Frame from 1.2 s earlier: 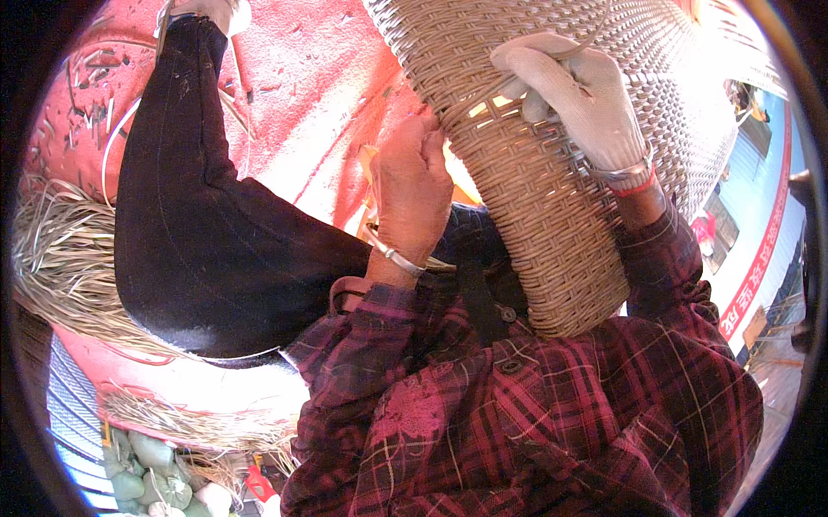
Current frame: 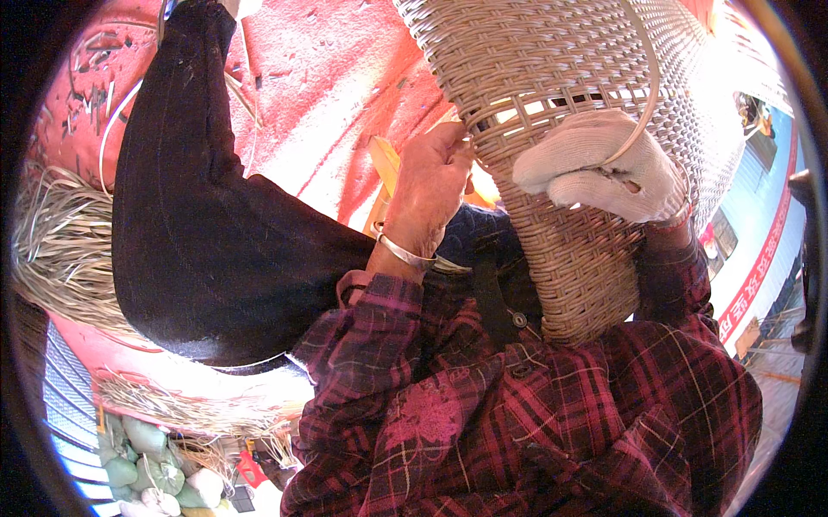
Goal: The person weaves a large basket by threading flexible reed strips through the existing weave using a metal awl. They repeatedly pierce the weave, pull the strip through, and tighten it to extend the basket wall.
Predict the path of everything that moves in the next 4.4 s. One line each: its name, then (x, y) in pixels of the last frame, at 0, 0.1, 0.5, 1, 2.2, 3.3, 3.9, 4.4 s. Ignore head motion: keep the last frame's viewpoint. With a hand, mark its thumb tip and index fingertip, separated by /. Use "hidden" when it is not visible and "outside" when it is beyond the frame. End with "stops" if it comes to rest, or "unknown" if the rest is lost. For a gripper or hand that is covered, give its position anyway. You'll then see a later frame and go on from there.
large woven basket: (576, 142) (574, 142) (569, 153) (573, 155) (576, 157) (581, 163) (579, 163) (596, 176)
flexible reed strip: (639, 127) (638, 123) (497, 100) (484, 106) (484, 92) (536, 70) (532, 72) (570, 62)
left hand: (473, 146)/(482, 140) (473, 150)/(482, 142) (469, 144)/(470, 142) (464, 135)/(461, 130) (444, 114)/(456, 123) (465, 124)/(472, 126) (456, 121)/(466, 117) (503, 98)/(500, 84)
right hand: (555, 185)/(530, 168) (546, 170)/(520, 151) (536, 67)/(504, 68) (519, 87)/(508, 90) (503, 104)/(495, 99) (505, 90)/(503, 98) (501, 98)/(492, 93) (536, 84)/(528, 79)

